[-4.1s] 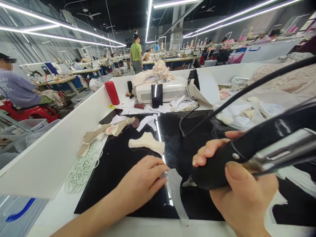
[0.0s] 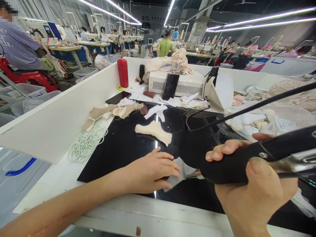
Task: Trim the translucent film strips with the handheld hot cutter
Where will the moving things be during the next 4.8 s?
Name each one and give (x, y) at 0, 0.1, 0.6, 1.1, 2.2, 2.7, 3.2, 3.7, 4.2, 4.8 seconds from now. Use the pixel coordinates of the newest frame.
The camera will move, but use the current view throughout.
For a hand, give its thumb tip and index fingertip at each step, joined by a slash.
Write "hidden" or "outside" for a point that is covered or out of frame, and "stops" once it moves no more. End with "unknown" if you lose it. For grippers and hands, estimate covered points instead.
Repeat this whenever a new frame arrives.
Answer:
black handheld hot cutter: (262, 158) (267, 160) (261, 168) (259, 166) (293, 166) outside outside outside outside outside
translucent curved film piece: (180, 171) (180, 171) (180, 172) (180, 172) (181, 176) (179, 174) (182, 172) (176, 173) (172, 172) (160, 145)
left hand: (171, 188)/(181, 182) (171, 192)/(181, 185) (168, 196)/(180, 185) (169, 195)/(182, 186) (179, 197)/(183, 182) (177, 198)/(184, 179) (173, 193)/(183, 180) (169, 174)/(176, 169) (164, 164)/(166, 166) (159, 141)/(157, 138)
right hand: (242, 151)/(256, 139) (246, 154)/(257, 140) (237, 161)/(246, 145) (236, 160)/(247, 145) (266, 159)/(275, 145) (251, 155)/(258, 145) (266, 152)/(281, 143) (258, 151)/(271, 142) unknown

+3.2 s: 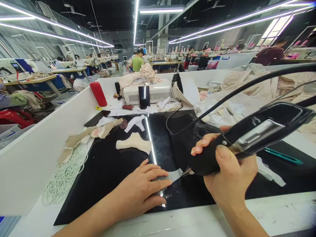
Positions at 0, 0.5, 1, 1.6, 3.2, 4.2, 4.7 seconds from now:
black handheld hot cutter: (244, 138) (239, 137) (244, 120) stops
translucent curved film piece: (170, 177) (166, 180) (162, 179) (144, 156) hidden hidden hidden
left hand: (166, 202)/(173, 186) (159, 183)/(165, 175) (153, 174)/(155, 176) (142, 153)/(141, 150) (167, 166)/(172, 164) (202, 187)/(205, 186) (214, 206)/(217, 190)

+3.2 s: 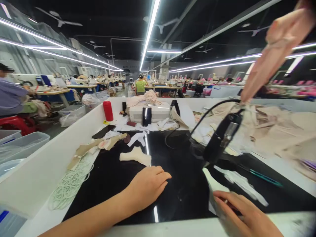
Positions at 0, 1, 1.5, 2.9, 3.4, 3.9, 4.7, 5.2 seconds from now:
translucent curved film piece: (215, 188) (215, 188) hidden (243, 169) (197, 209) (159, 200) (145, 199) (150, 192)
left hand: (164, 181)/(169, 180) (197, 206)/(200, 206) (209, 229)/(212, 211) (207, 217)/(210, 206) (196, 197)/(188, 198) (158, 189)/(154, 191) (143, 186)/(139, 187) (144, 180)/(147, 177)
right hand: (218, 204)/(215, 199) (215, 207)/(208, 210) unknown

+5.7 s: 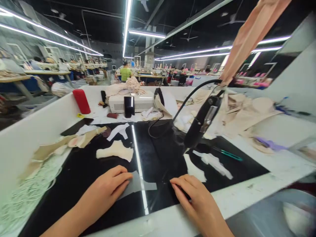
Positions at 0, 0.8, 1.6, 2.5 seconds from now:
right hand: (178, 185)/(171, 184) (199, 159)/(202, 156) (200, 159)/(203, 155) (201, 156)/(204, 155)

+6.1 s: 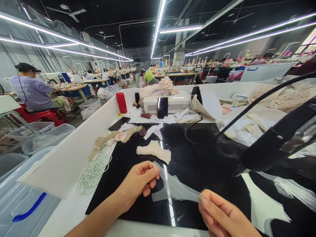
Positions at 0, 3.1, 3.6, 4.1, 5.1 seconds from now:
translucent curved film piece: (164, 193) (185, 195) (186, 201) (182, 189) (176, 191)
narrow translucent film strip: (179, 186) (189, 190) (188, 195) (183, 184) (176, 184)
left hand: (164, 167)/(155, 178) (191, 197)/(178, 198) (197, 197)/(185, 200) (181, 191)/(178, 183) (168, 191)/(165, 194)

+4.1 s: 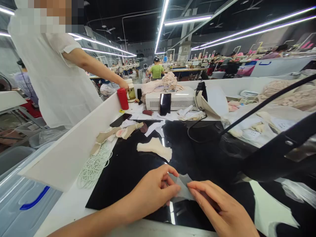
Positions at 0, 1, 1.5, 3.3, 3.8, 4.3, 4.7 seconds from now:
black handheld hot cutter: (284, 151) (284, 151) (284, 151) hidden (251, 147) (249, 149) (243, 148)
translucent curved film piece: (183, 187) (176, 187) (175, 188) (196, 209) stops
narrow translucent film strip: (184, 182) (177, 182) (176, 183) (200, 207) stops
left hand: (181, 189)/(179, 181) (168, 188)/(165, 191) (168, 188)/(165, 191) (190, 218)/(186, 204) (190, 216)/(184, 206) (193, 216)/(185, 204) (194, 217)/(185, 206)
right hand: (193, 191)/(189, 192) (187, 188)/(180, 188) (185, 187)/(180, 188) unknown

